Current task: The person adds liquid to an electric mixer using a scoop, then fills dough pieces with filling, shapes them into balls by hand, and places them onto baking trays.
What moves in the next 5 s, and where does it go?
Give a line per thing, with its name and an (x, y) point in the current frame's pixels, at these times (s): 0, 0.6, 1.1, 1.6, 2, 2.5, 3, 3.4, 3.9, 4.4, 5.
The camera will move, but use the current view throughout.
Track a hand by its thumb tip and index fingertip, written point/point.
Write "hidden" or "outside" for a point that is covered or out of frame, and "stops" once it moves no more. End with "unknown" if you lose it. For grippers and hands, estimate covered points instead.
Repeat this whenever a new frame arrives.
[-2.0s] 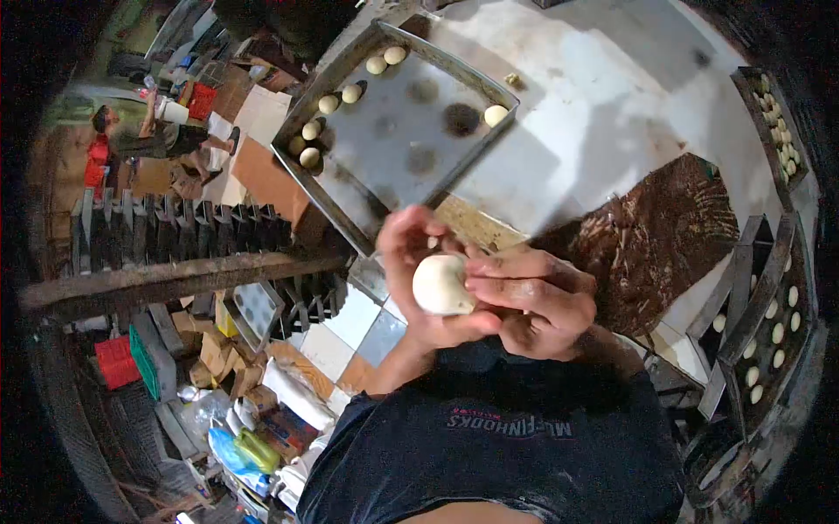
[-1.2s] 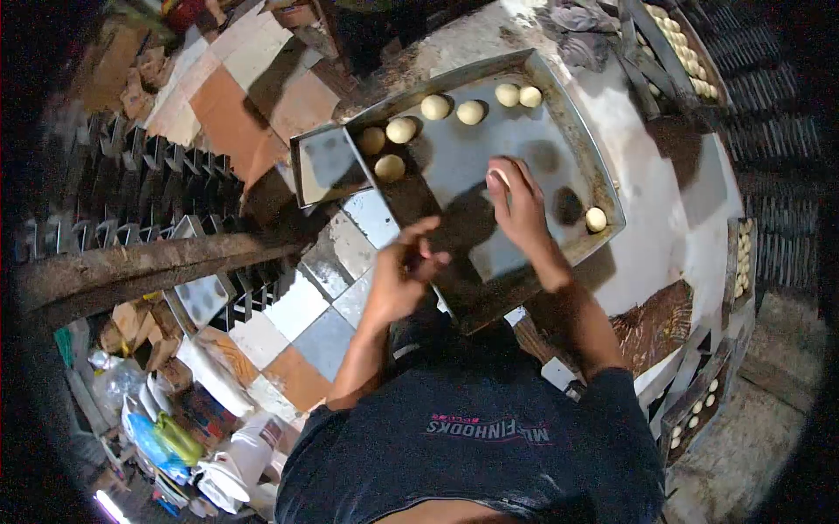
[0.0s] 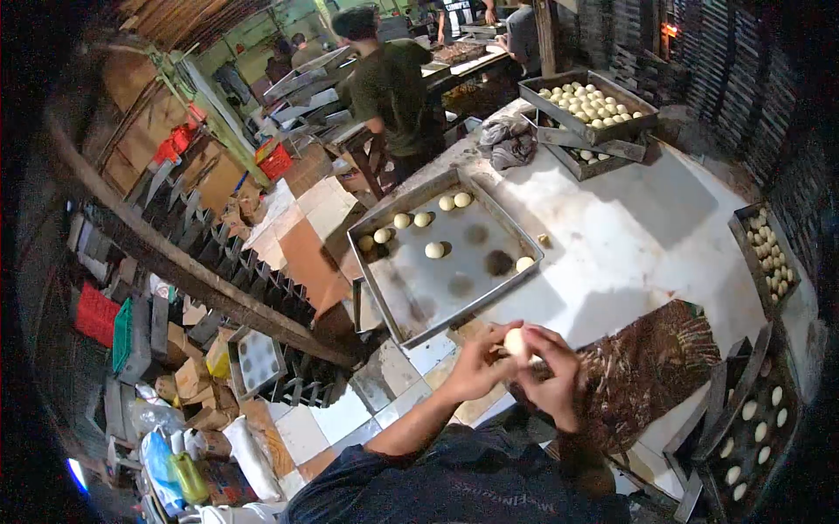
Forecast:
pale dough ball: (516, 343) (412, 470) (441, 501) (519, 443) (509, 447) (529, 428) (596, 402) (568, 412) (402, 499) (392, 456) (412, 338)
thin metal filling spatula: hidden hidden hidden (632, 414) (623, 377) (624, 375) (623, 407) (653, 486) hidden hidden hidden
left hand: (525, 360)/(521, 320) (412, 477)/(422, 464) (417, 490)/(449, 488) (507, 446)/(522, 421) (499, 450)/(509, 429) (522, 430)/(531, 410) (590, 394)/(601, 391) (558, 407)/(573, 398) (392, 515)/(404, 482) (403, 461)/(388, 444) (426, 342)/(389, 306)
right hand: (513, 360)/(527, 328) (411, 459)/(414, 443) (551, 459)/(555, 457) (625, 433)/(629, 413) (629, 384)/(625, 369) (623, 377)/(621, 370) (624, 422)/(624, 411) (619, 436)/(626, 419) (413, 513)/(414, 507) (383, 482)/(389, 464) (429, 350)/(425, 334)

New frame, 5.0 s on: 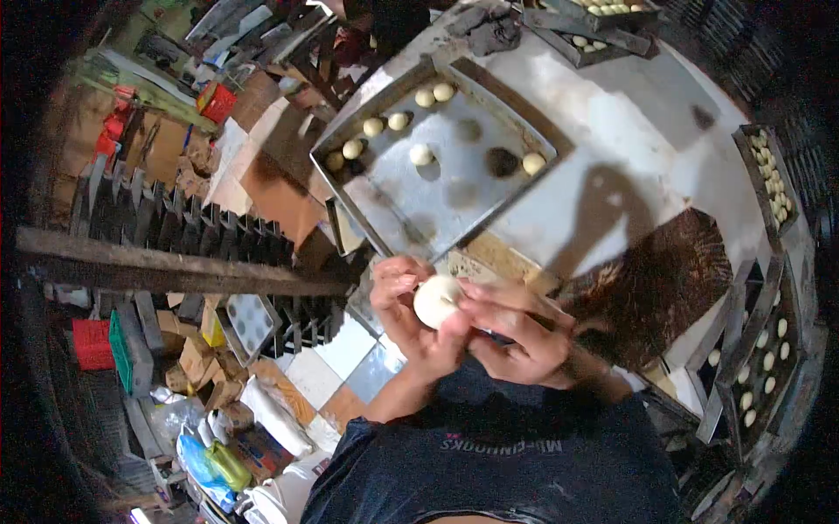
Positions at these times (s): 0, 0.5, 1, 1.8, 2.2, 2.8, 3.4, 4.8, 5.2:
pale dough ball: (439, 300) (400, 230) (426, 211) (459, 188) stops
pale dough ball: (399, 121) (399, 121) (399, 121) (494, 184) (573, 284) (506, 426) (559, 368) (621, 321) (610, 353)
thin metal filling spatula: hidden hidden hidden hidden hidden hidden (659, 329) hidden (684, 396)
left hand: (472, 317)/(403, 270) (420, 218)/(411, 222) (368, 183)/(369, 168) (497, 200)/(490, 165) (570, 285)/(568, 255) (513, 431)/(526, 415) (568, 379)/(566, 346) (619, 319)/(628, 311) (608, 364)/(620, 335)
right hand: (475, 322)/(469, 307) (396, 212)/(391, 191) (440, 208)/(452, 172) (552, 236)/(555, 227) (601, 307)/(611, 273) (524, 421)/(519, 400) (661, 353)/(666, 331) (661, 339)/(662, 324) (637, 373)/(632, 353)

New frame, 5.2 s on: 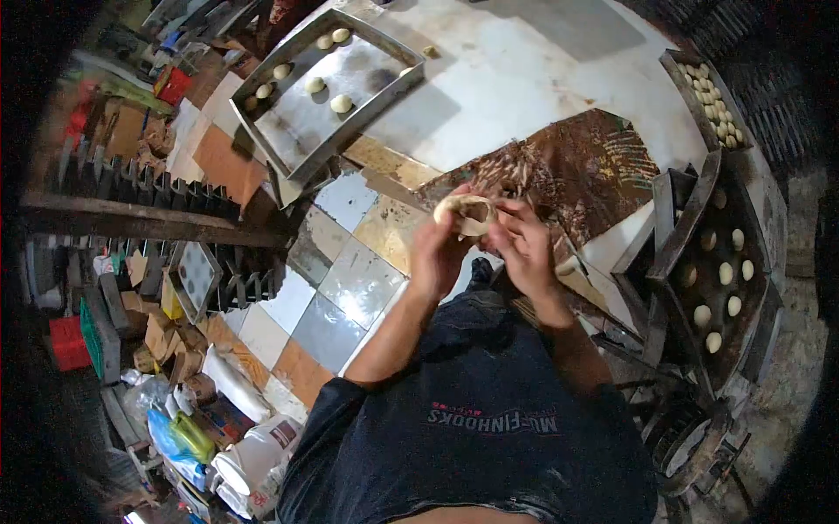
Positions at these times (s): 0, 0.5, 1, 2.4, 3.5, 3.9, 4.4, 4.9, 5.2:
pale dough ball: (465, 214) (284, 330) (259, 300) hidden (286, 116) stops
pale dough ball: (264, 90) (264, 90) (264, 90) (264, 90) (356, 125) (359, 187) (407, 289) (409, 241) (403, 245)
thin metal filling spatula: (577, 262) (577, 262) (577, 262) (577, 262) (577, 262) (577, 262) (577, 262) (564, 227) (541, 164)
left hand: (443, 207)/(466, 185) (255, 371)/(252, 336) (248, 324)/(212, 298) (224, 155)/(221, 151) (345, 114)/(330, 84) (331, 181)/(336, 146) (371, 286)/(400, 283) (392, 241)/(420, 220) (391, 244)/(407, 221)
right hand: (492, 224)/(484, 205) (255, 360)/(251, 346) (226, 321)/(223, 312) (272, 128)/(266, 114) (334, 111)/(340, 79) (341, 160)/(343, 158) (404, 269)/(411, 272) (572, 244)/(579, 239) (551, 179)/(545, 171)

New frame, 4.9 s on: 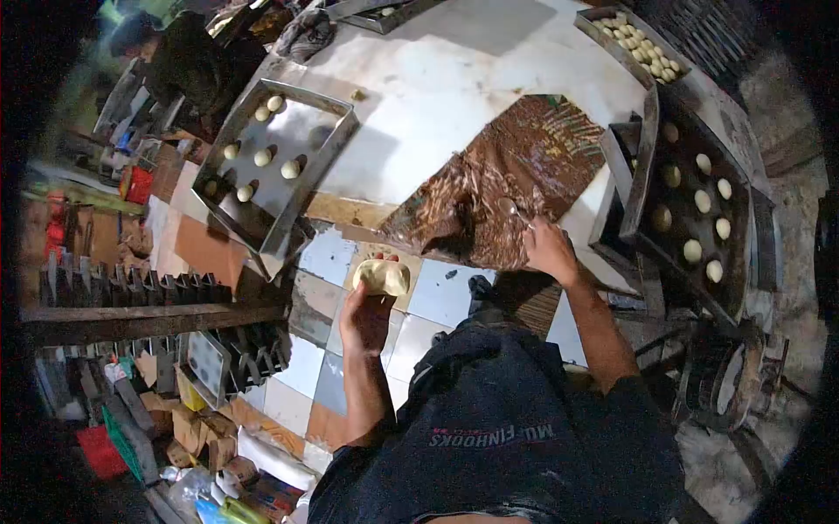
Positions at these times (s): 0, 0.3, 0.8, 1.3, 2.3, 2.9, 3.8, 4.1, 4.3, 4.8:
pale dough ball: (381, 276) (377, 279) (384, 253) (464, 209) (299, 390) (242, 289) (256, 183) (287, 127) stops
thin metal filling spatula: (520, 216) (479, 164) (472, 186) (495, 197) hidden hidden hidden hidden hidden hidden
left hand: (358, 280)/(380, 254) (358, 283)/(370, 258) (367, 252)/(378, 235) (445, 196)/(458, 198) (293, 414)/(279, 385) (210, 303)/(235, 283) (270, 181)/(272, 173) (220, 176)/(218, 170) (214, 157)/(214, 152) (338, 111)/(339, 120)
right hand: (537, 230)/(542, 223) (496, 177)/(488, 170) (483, 194)/(477, 202) (521, 222)/(505, 206) (298, 404)/(297, 388) (234, 288)/(233, 270) (234, 166)/(233, 162) (276, 136)/(275, 118) (260, 106)/(264, 85) (364, 111)/(366, 111)

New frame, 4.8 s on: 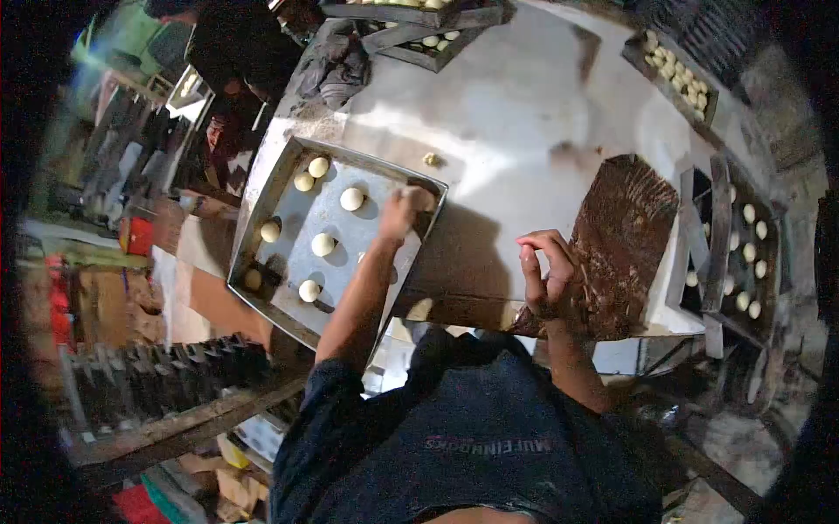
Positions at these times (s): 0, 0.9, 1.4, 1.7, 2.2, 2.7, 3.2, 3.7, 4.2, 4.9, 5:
pale dough ball: (422, 199) (472, 497) (526, 458) (616, 398) (560, 382) (545, 375) (593, 316) (569, 394) (447, 476) (404, 419) (391, 400)
thin metal filling spatula: hidden hidden hidden hidden (634, 280) (608, 299) (638, 313) (673, 381) hidden hidden hidden
left hand: (422, 188)/(417, 195) (483, 478)/(466, 470) (515, 461)/(533, 441) (597, 388)/(611, 381) (552, 388)/(537, 362) (536, 381)/(532, 360) (574, 317)/(584, 307) (582, 389)/(551, 387) (438, 493)/(433, 463) (422, 437)/(407, 420) (416, 391)/(398, 385)
right hand: (530, 241)/(527, 237) (480, 508)/(469, 499) (543, 435)/(528, 420) (636, 338)/(636, 337) (628, 284)/(615, 266) (595, 283)/(591, 290) (640, 310)/(631, 300) (574, 414)/(580, 390) (468, 471)/(463, 459) (418, 424)/(410, 402) (417, 408)/(402, 382)

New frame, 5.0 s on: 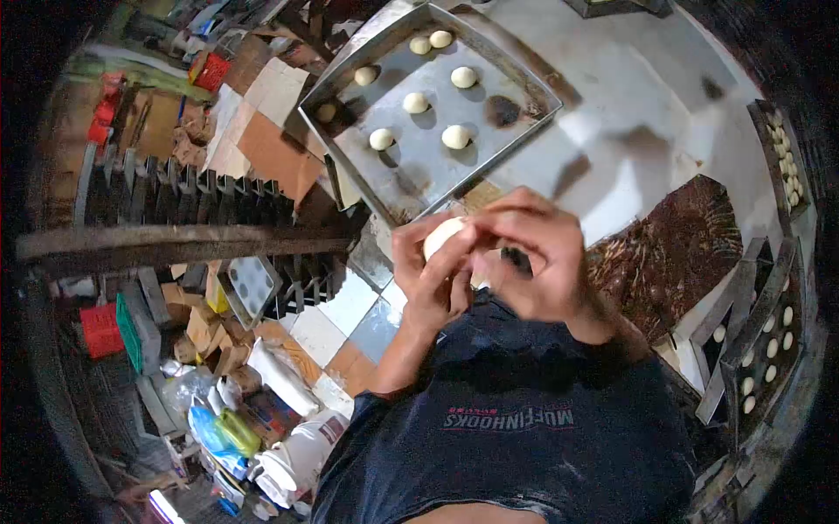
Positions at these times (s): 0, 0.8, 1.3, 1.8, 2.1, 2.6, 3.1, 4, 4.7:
pale dough ball: (447, 240) (353, 108) (408, 122) (492, 104) (500, 107) stops
pale dough ball: (364, 76) (364, 76) (364, 76) (364, 76) (364, 76) (487, 151) (524, 259) (525, 301) (489, 299)
chocolate-smeared plastic sheet: (666, 255) (666, 255) (666, 255) (666, 255) (666, 255) (666, 255) (666, 255) (666, 255) (647, 241)
left hand: (476, 246)/(468, 222) (368, 126)/(354, 63) (430, 121)/(428, 125) (364, 104)/(364, 92) (363, 82)/(348, 88) (492, 151)/(477, 103) (536, 302)/(539, 274) (538, 340)/(564, 306) (516, 291)/(524, 276)
right hand: (479, 256)/(479, 216) (362, 113)/(366, 90) (388, 118)/(389, 100) (472, 117)/(488, 83) (467, 84)/(474, 60) (512, 141)/(506, 131) (554, 296)/(557, 273) (634, 226)/(629, 214) (711, 162)/(709, 159)

